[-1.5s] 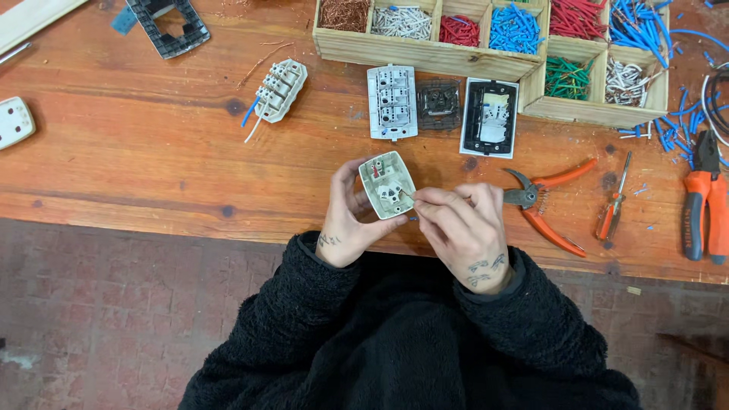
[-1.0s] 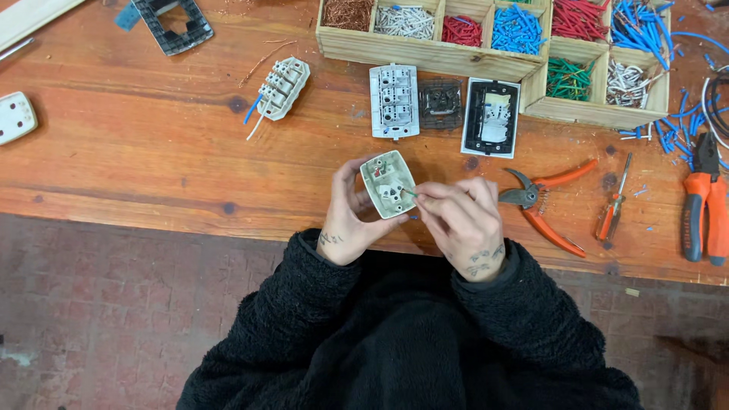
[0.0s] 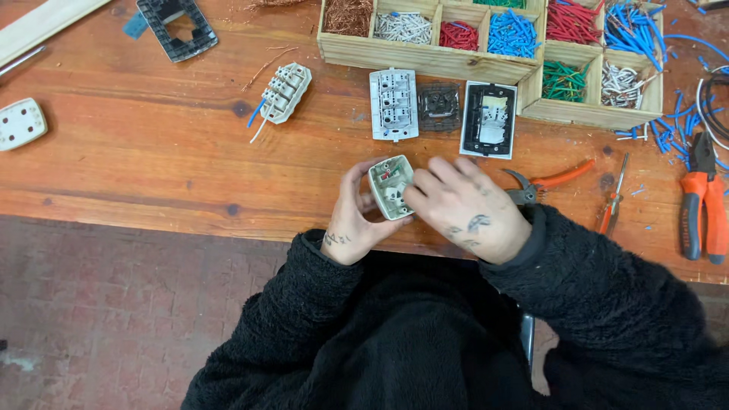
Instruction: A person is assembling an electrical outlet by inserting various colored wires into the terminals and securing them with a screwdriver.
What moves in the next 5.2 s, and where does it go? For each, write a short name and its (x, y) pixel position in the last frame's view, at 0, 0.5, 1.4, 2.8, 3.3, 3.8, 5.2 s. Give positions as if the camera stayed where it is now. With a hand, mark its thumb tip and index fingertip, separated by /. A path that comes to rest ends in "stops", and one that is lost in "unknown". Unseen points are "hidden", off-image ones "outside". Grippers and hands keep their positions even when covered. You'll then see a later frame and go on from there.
orange-handled screwdriver: (614, 203) (614, 203) (614, 203) (653, 216) (485, 167) (464, 167) hidden
left hand: (417, 222)/(375, 163) (411, 222)/(372, 165) (409, 224)/(381, 162) (426, 220)/(392, 159) (424, 219)/(392, 163) (420, 223)/(386, 165) (417, 211)/(380, 162)
right hand: (412, 196)/(424, 198) (408, 205)/(421, 201) (473, 206)/(474, 190) (641, 222)/(668, 217) (488, 178)/(501, 143) (442, 178)/(454, 142) (428, 165)/(409, 137)

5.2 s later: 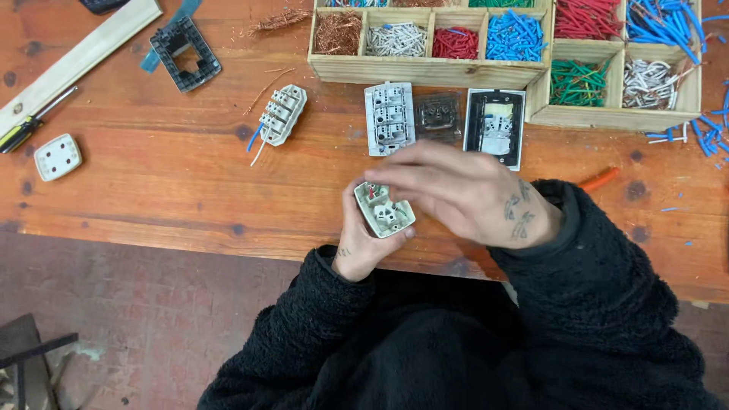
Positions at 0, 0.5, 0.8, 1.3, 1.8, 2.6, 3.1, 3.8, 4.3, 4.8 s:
right hand: (396, 200)/(370, 175) (392, 190)/(393, 159) (393, 189)/(387, 163) (395, 192)/(391, 157) (407, 174)/(378, 147) (390, 186)/(380, 160) (391, 180)/(396, 158) (388, 193)/(387, 161) (391, 190)/(384, 153) (396, 190)/(376, 154)

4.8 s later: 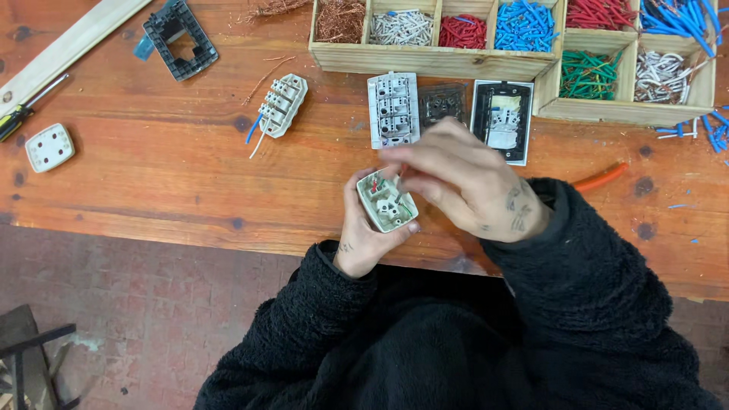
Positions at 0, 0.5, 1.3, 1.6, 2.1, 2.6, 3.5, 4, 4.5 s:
orange-handled screwdriver: (402, 174) (421, 181) (433, 169) (409, 181) (436, 170) (430, 171) (440, 185) (438, 183) (421, 175)
right hand: (403, 187)/(383, 149) (387, 205)/(397, 165) (403, 194)/(419, 155) (426, 186)/(397, 163) (411, 182)/(409, 140) (416, 182)/(428, 156) (416, 201)/(405, 158) (423, 185)/(417, 155) (430, 171)/(405, 149)

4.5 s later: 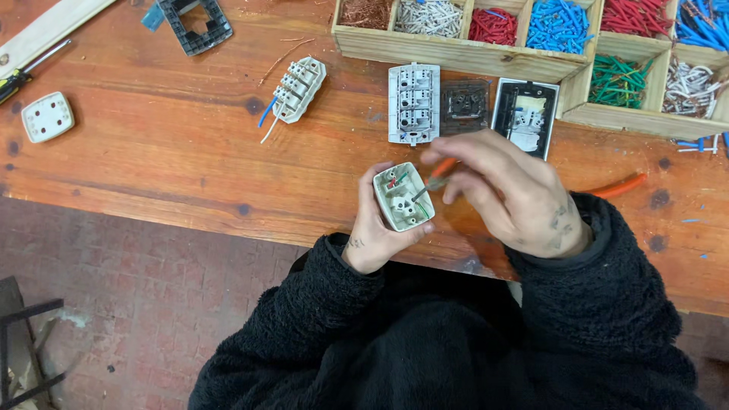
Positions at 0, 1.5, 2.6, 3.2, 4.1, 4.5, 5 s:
white outlet box: (403, 197) (409, 202) (403, 184) (409, 182) stops
short green wire: (423, 208) (424, 216) (418, 197) (424, 193) stops
orange-handled screwdriver: (441, 172) (649, 152) (706, 185) stops
long blue wire: hidden hidden hidden (709, 32) outside outside (714, 60)
left hand: (428, 229)/(392, 168) (430, 241)/(394, 163) (429, 215)/(386, 152) (435, 214)/(392, 151) stops
right hand: (463, 170)/(440, 145) (646, 191)/(674, 169) outside (719, 46)/(717, 35) outside outside outside

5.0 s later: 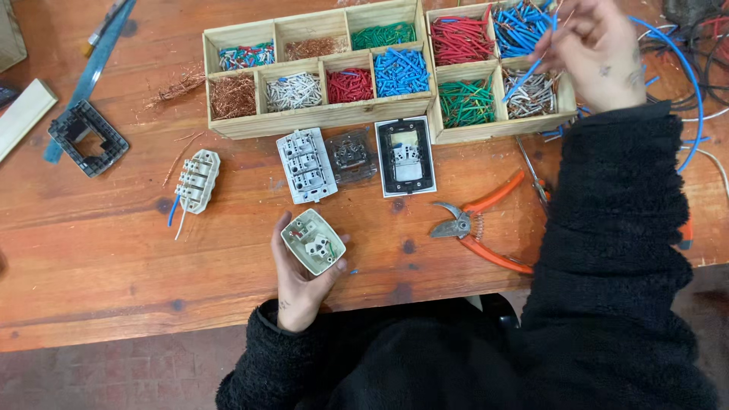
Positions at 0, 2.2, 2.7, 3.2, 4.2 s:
long blue wire: (534, 66) (546, 88) stops

